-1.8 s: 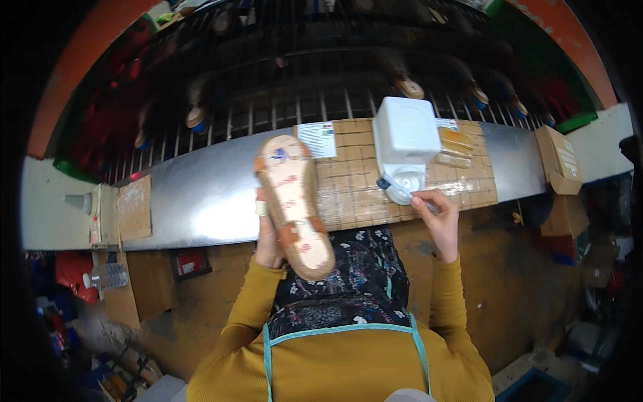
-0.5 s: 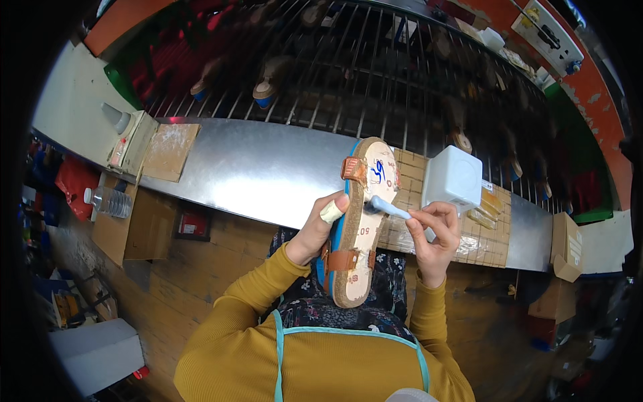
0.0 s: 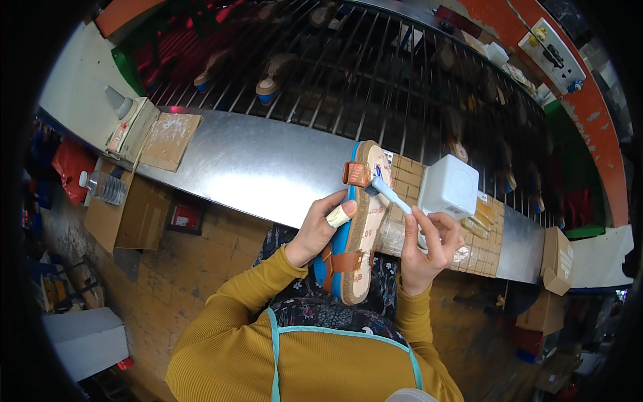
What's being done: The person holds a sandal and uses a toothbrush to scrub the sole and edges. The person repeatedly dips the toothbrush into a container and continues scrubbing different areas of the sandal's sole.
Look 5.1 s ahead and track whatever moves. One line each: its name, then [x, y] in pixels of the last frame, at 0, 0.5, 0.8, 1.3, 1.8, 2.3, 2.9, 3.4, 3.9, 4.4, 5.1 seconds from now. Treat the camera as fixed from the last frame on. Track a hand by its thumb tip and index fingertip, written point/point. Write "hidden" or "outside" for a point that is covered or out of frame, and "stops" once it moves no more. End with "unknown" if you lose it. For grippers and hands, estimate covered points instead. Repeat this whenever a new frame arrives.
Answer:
light blue toothbrush: [399, 202] [394, 214] [388, 223] [408, 193] [365, 243] [366, 237] [372, 246] [374, 263] [381, 237] [371, 253] [371, 243]
brown-strapped sandal on blue last, marked 39: [357, 221] [356, 219] [360, 212] [366, 211] [333, 195] [332, 192] [328, 183] [332, 181] [346, 187] [343, 190] [350, 189]
left hand: [351, 202]/[364, 197] [346, 183]/[368, 190] [346, 173]/[368, 176] [347, 168]/[373, 176] [308, 167]/[335, 163] [309, 166]/[333, 164] [300, 159]/[323, 152] [306, 138]/[341, 139] [317, 139]/[354, 143] [310, 145]/[354, 149] [324, 141]/[357, 146]
right hand: [406, 218]/[415, 210] [398, 223]/[406, 214] [393, 231]/[402, 222] [408, 207]/[417, 197] [374, 249]/[378, 240] [372, 245]/[381, 234] [376, 254]/[387, 242] [378, 266]/[390, 258] [382, 251]/[395, 240] [376, 261]/[386, 251] [376, 252]/[386, 242]

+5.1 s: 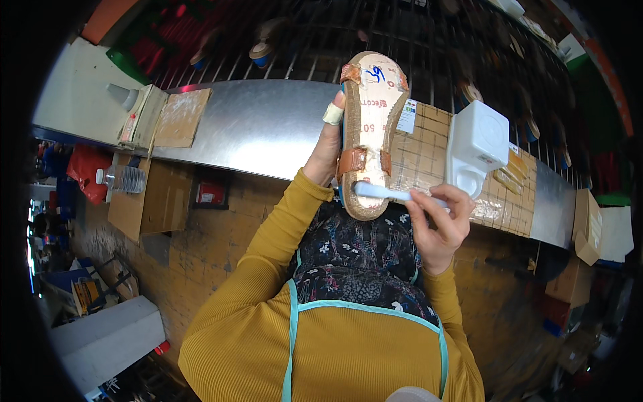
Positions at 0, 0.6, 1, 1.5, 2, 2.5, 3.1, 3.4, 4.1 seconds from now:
light blue toothbrush: [399, 196] [407, 181] [426, 167] [419, 134] [438, 143] [445, 153] [488, 131] [508, 72] hidden
brown-strapped sandal on blue last, marked 39: [370, 136] [369, 139] [364, 146] [370, 154] [347, 129] [354, 47] [329, 48] stops
left hand: [336, 89]/[375, 94] [349, 102]/[374, 109] [356, 112]/[372, 121] [365, 141]/[358, 128] [319, 104]/[355, 107] [326, 50]/[346, 50] [384, 77]/[374, 70] [400, 100]/[402, 90] [404, 100]/[406, 96]
right hand: [405, 206]/[414, 193] [414, 193]/[422, 183] [425, 177]/[418, 174] [366, 172]/[405, 123] [416, 145]/[419, 138] [423, 151]/[431, 152] [471, 143]/[466, 135] [493, 65]/[495, 76] [469, 81]/[467, 87]

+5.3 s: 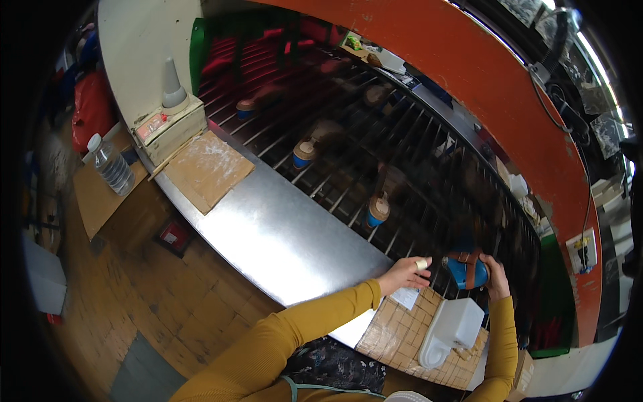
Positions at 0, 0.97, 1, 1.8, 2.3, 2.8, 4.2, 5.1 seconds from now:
light blue toothbrush: hidden [440, 364] [440, 364] [442, 359] [424, 348] [442, 334] [442, 344] [416, 354]
brown-strapped sandal on blue last: [466, 269] [363, 336] [362, 337] [379, 347] [391, 359] [392, 359] [396, 362] [391, 349]
left hand: [427, 257]/[428, 261] [366, 378]/[361, 283] [368, 380]/[359, 286] [381, 342]/[379, 313] [385, 351]/[393, 351] [386, 351]/[396, 352] [393, 351]/[404, 350] [385, 338]/[394, 337]
right hand: [481, 254]/[480, 254] [439, 368]/[441, 368] [439, 367]/[441, 366] [441, 363]/[441, 360] [420, 354]/[429, 346] [436, 339]/[449, 333] [440, 348]/[450, 342] [415, 359]/[422, 352]

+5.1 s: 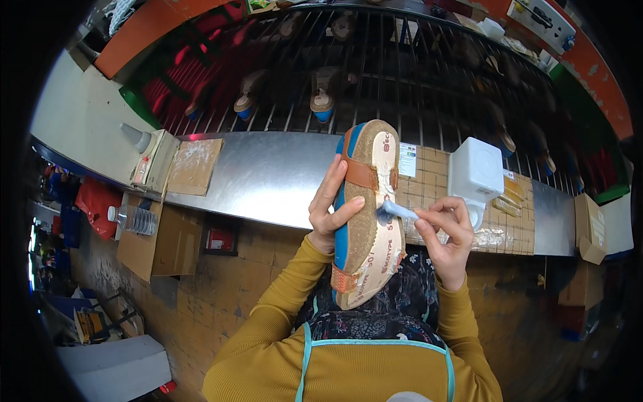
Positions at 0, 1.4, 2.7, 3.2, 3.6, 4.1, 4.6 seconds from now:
light blue toothbrush: [412, 214] [415, 235] [414, 240] [410, 222] [415, 216] [417, 214] [416, 220]
brown-strapped sandal on blue last: [368, 214] [377, 201] [365, 188] [364, 184] [364, 182] [368, 182] [357, 175]
left hand: [371, 209]/[363, 198] [384, 196]/[376, 179] [374, 183]/[361, 159] unknown
right hand: [415, 222]/[418, 209] [410, 242]/[419, 228] [417, 247]/[416, 235] [414, 230]/[416, 218] [415, 223]/[419, 210] [420, 219]/[422, 207] [420, 225]/[421, 215]

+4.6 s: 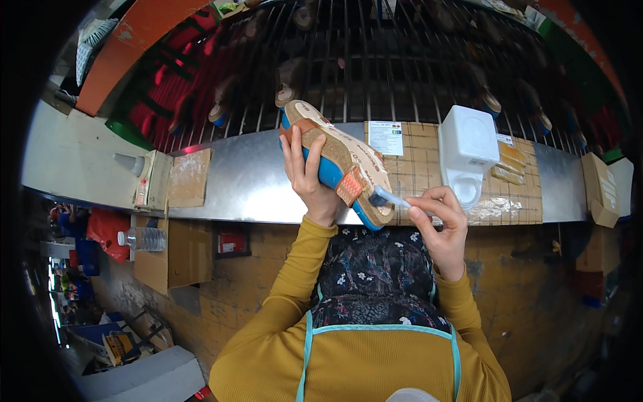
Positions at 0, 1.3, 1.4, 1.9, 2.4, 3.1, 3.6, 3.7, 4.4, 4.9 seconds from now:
light blue toothbrush: [404, 204] [390, 233] [400, 232] [395, 217] [383, 247] [396, 234] [396, 236] [396, 230] [392, 213] [398, 191]
brown-strapped sandal on blue last: [339, 164] [338, 163] [336, 165] [333, 174] [336, 185] [343, 191] [336, 184] [337, 180] [342, 174] [340, 173]
left hand: [352, 160]/[324, 135] [343, 155]/[307, 131] [349, 161]/[304, 131] [349, 174]/[305, 134] [354, 192]/[328, 137] [376, 197]/[342, 141] [360, 185]/[322, 136] [357, 178]/[321, 140] [348, 165]/[329, 148] [354, 171]/[337, 154]
right hand: [409, 208]/[409, 198] [398, 233]/[398, 224] [400, 233]/[403, 223] [398, 226]/[397, 217] [391, 244]/[386, 240] [392, 236]/[398, 229] [396, 240]/[397, 233] [395, 239]/[398, 229] [395, 222]/[397, 208] [402, 202]/[405, 189]

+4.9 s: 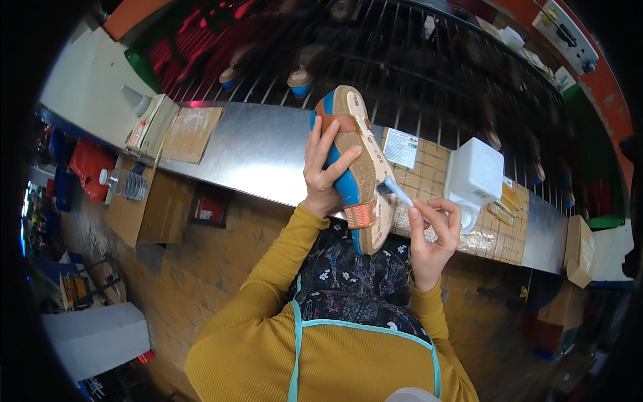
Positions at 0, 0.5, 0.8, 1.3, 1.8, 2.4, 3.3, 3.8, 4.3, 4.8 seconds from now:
light blue toothbrush: [408, 201] [433, 225] [475, 240] [471, 239] [444, 213] [416, 200] [421, 157] [417, 174] [406, 167] [411, 167]
brown-strapped sandal on blue last: [356, 169] [363, 177] [326, 171] [314, 190] [382, 207] [374, 207] [376, 185] [376, 190] [370, 193] [372, 186]
left hand: [367, 171]/[361, 150] [342, 176]/[348, 140] [277, 173]/[305, 141] [294, 159]/[340, 153] [362, 195]/[383, 174] [380, 219]/[374, 177] [369, 187]/[377, 150] [368, 167]/[378, 154] [365, 161]/[374, 160] [367, 151]/[381, 154]
right hand: [409, 212]/[416, 200] [435, 230]/[435, 223] [474, 243]/[477, 240] [476, 239]/[475, 241] [443, 220]/[450, 209] [416, 209]/[422, 196] [420, 164]/[425, 150] [418, 180]/[422, 169] [411, 175]/[415, 165] [411, 172]/[415, 162]

